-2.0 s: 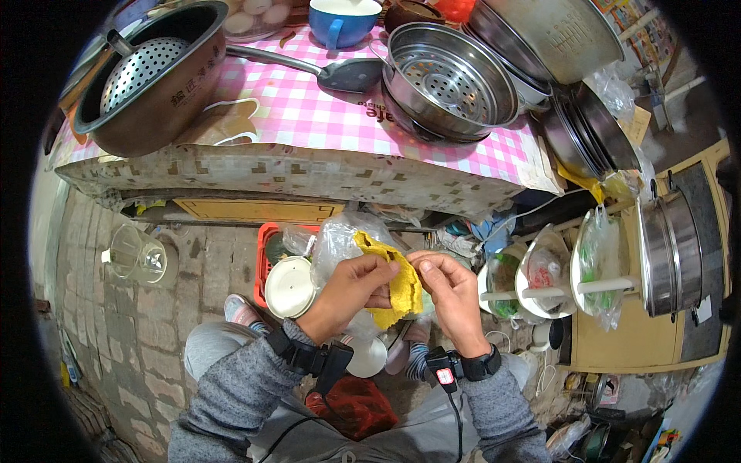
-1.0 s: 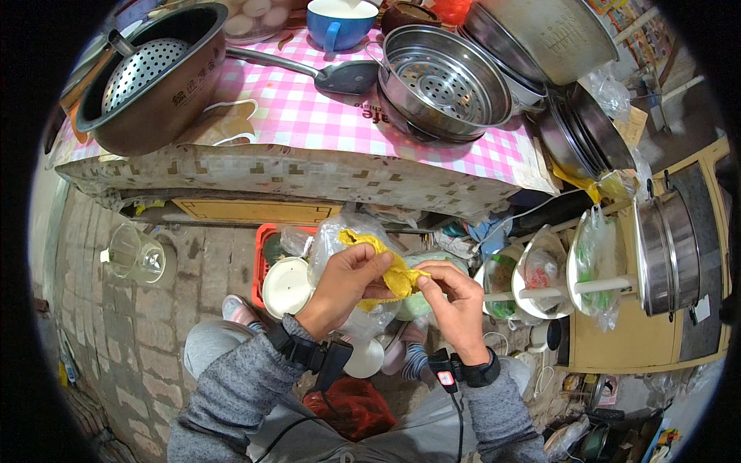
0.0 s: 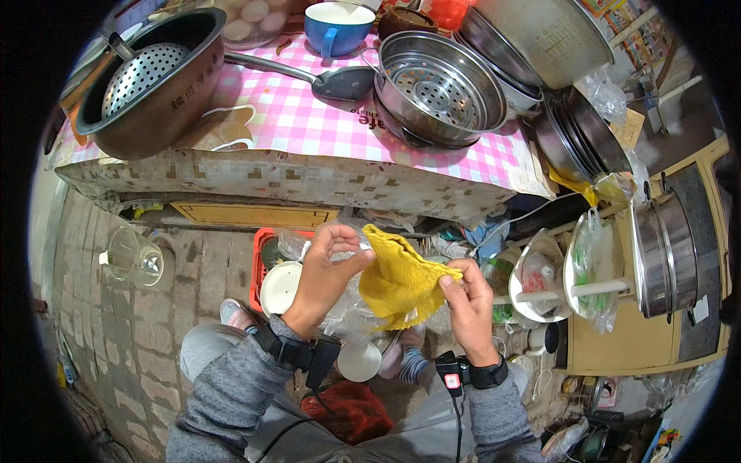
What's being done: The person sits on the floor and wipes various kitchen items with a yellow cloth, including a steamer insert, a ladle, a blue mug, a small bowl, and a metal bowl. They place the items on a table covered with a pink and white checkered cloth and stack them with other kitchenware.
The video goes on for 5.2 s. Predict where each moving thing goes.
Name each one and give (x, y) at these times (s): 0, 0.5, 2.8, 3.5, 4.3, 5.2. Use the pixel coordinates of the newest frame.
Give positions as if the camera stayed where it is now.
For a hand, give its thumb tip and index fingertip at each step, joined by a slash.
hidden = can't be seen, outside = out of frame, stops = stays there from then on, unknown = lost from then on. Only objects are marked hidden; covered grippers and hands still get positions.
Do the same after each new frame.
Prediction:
yellow cloth: (402, 279) (399, 286) (381, 284) (391, 291) (351, 278) (401, 281)
left hand: (372, 256)/(358, 233) (371, 251)/(369, 259) (346, 280)/(359, 258) (354, 285)/(343, 249) (344, 288)/(343, 242) (341, 223)/(340, 211)
right hand: (441, 279)/(442, 271) (455, 268)/(450, 265) (414, 295)/(411, 272) (424, 260)/(419, 251) (390, 291)/(389, 268) (405, 281)/(404, 272)

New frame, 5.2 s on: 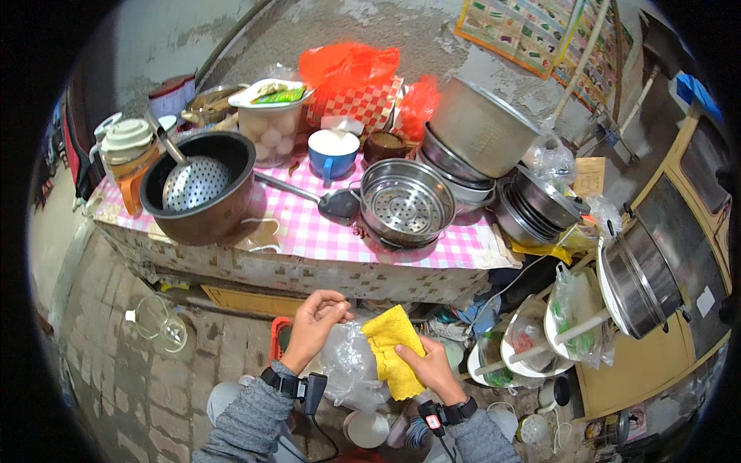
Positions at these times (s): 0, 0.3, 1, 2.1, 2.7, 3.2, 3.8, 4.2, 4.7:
yellow cloth: (394, 350) (415, 340) (504, 324) (493, 330) (492, 231) (414, 225) (482, 246) (397, 193) (399, 203)
perforated steel steamer insert: (406, 203) (406, 203) (412, 197) (403, 340) (386, 339) (372, 346) (381, 354) (396, 359) (407, 355)
left hand: (344, 306)/(344, 298) (361, 250)/(349, 243) (375, 233)/(378, 231) (372, 362)/(377, 355) (354, 361)/(360, 350) (341, 368)/(350, 352) (350, 375)/(356, 356) (363, 375)/(364, 356) (374, 371)/(380, 348)
right hand: (396, 349)/(395, 343) (421, 337)/(417, 333) (516, 319)/(509, 312) (504, 323)/(500, 317) (493, 235)/(503, 232) (407, 241)/(419, 239) (469, 258)/(480, 260) (393, 199)/(400, 197) (395, 209)/(394, 201)

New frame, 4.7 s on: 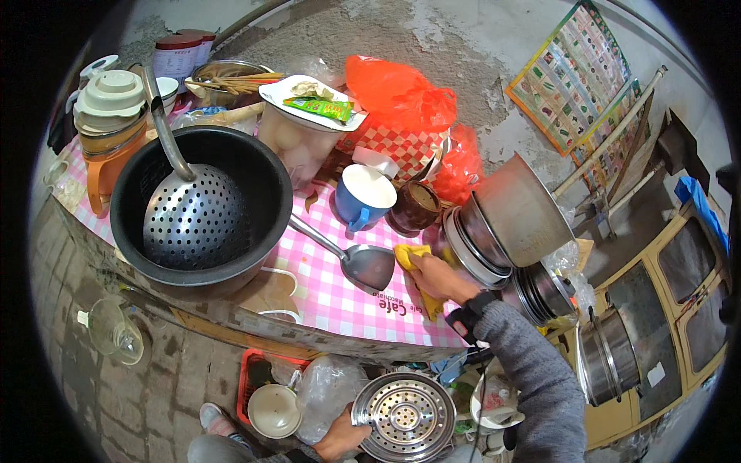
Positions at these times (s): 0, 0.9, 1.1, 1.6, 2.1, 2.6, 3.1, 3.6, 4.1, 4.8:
yellow cloth: (415, 264) (403, 259) (403, 259) (404, 260) (420, 286) (424, 285) (426, 282) (419, 282) (436, 309) hidden
left hand: (369, 430)/(371, 405) (366, 425)/(365, 404) (364, 423)/(364, 404) (369, 424)/(359, 405) (369, 420)/(358, 399) (367, 425)/(356, 403) (372, 424)/(361, 402) (373, 426)/(361, 405) stops
right hand: (410, 270)/(408, 259) (384, 241)/(381, 227) (389, 247)/(385, 233) (388, 245)/(385, 228) (411, 284)/(402, 266) (414, 273)/(419, 270) (417, 272)/(417, 265) (411, 273)/(408, 261) (440, 322)/(433, 298) (354, 297)/(362, 237)

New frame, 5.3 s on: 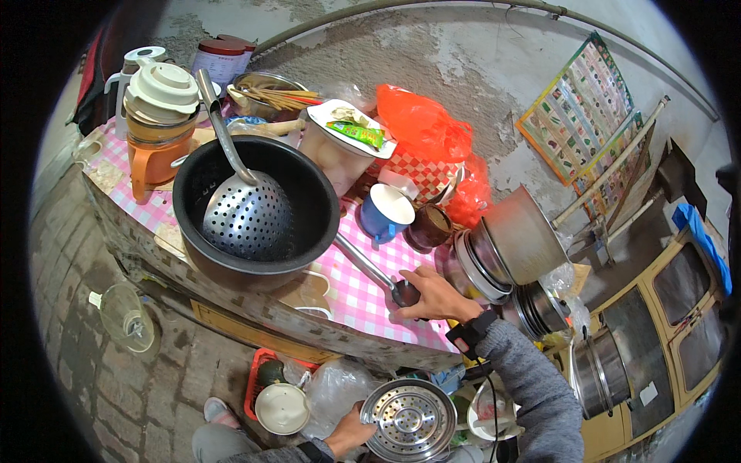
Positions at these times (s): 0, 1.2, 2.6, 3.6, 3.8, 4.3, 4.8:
perforated steel steamer insert: (409, 421) (395, 415) (388, 415) (390, 418) (383, 417) (374, 418) (382, 418)
metal spatula: (390, 286) (565, 356) (584, 383) (591, 325) (589, 294) (567, 288) (551, 290)
left hand: (375, 424)/(367, 404) (363, 427)/(365, 408) (358, 426)/(364, 409) (360, 428)/(365, 419) (353, 425)/(357, 417) (344, 424)/(344, 425) (355, 421)/(357, 425)
right hand: (401, 316)/(403, 273) (559, 399)/(568, 368) (582, 396)/(581, 394) (594, 326)/(581, 335) (591, 291)/(580, 300) (556, 280)/(557, 290) (539, 296)/(545, 306)

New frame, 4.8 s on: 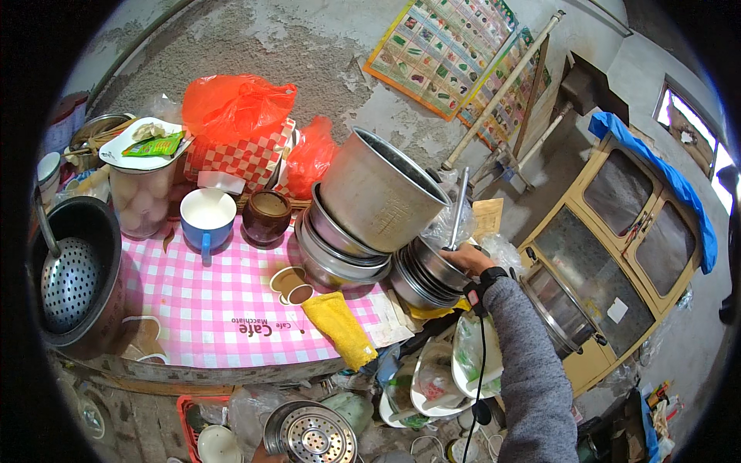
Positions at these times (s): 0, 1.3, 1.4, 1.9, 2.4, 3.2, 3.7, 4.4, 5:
yellow cloth: (340, 330) (340, 330) (340, 330) (213, 314) (392, 310) (283, 281) (265, 296) (253, 290) (263, 331)
perforated steel steamer insert: (311, 436) (330, 441) (336, 443) outside (340, 458) (339, 453) (347, 454) (317, 443) (298, 426)
left hand: (285, 448)/(290, 450) (304, 456)/(300, 433) (306, 458)/(301, 436) outside/(307, 451) outside/(306, 448) outside/(305, 453) outside/(304, 450) (294, 460)/(289, 436) (276, 452)/(268, 431)
right hand: (436, 253)/(453, 260) (388, 334)/(384, 304) (356, 346)/(352, 311) (231, 338)/(222, 320) (388, 324)/(392, 320) (274, 259)/(284, 254) (258, 285)/(267, 281) (250, 283)/(257, 276) (228, 242)/(246, 249)

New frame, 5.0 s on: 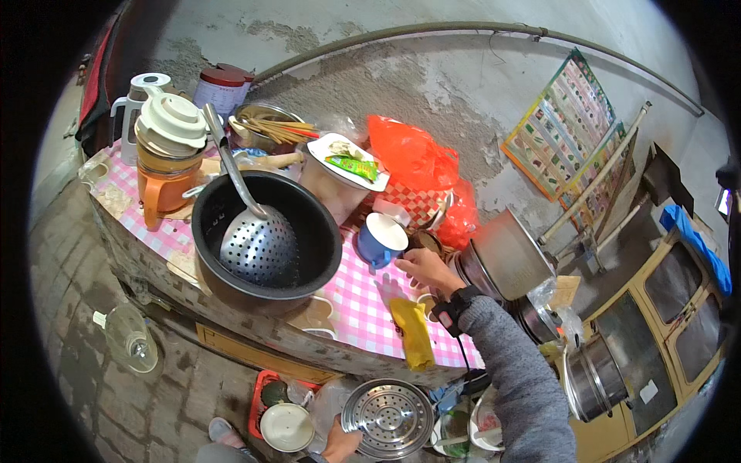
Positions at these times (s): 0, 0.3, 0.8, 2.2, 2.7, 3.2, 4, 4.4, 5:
perforated steel steamer insert: (388, 419) (385, 418) (384, 414) (405, 428) (399, 429) (400, 433) stops
blue mug: (381, 240) (381, 240) (381, 240) (381, 240) (381, 240) (381, 240) (381, 240) (382, 239) (413, 246)
small white plastic dish: (391, 211) (391, 211) (391, 209) (387, 231) (387, 231) (387, 231) (387, 231) (388, 230) (422, 234)
left hand: (359, 436)/(355, 419) (357, 436)/(355, 424) (356, 430)/(358, 432) (379, 434)/(377, 427) (369, 443)/(362, 425) (370, 443)/(361, 429) (375, 448)/(368, 433) (369, 450)/(359, 433) (371, 446)/(359, 432)
right hand: (398, 262)/(406, 270) (399, 232)/(409, 218) (395, 220)/(400, 213) (382, 259)/(381, 269) (384, 259)/(378, 266) (419, 346)/(422, 324) (413, 317)/(414, 301) (385, 251)/(376, 262) (431, 266)/(424, 280)

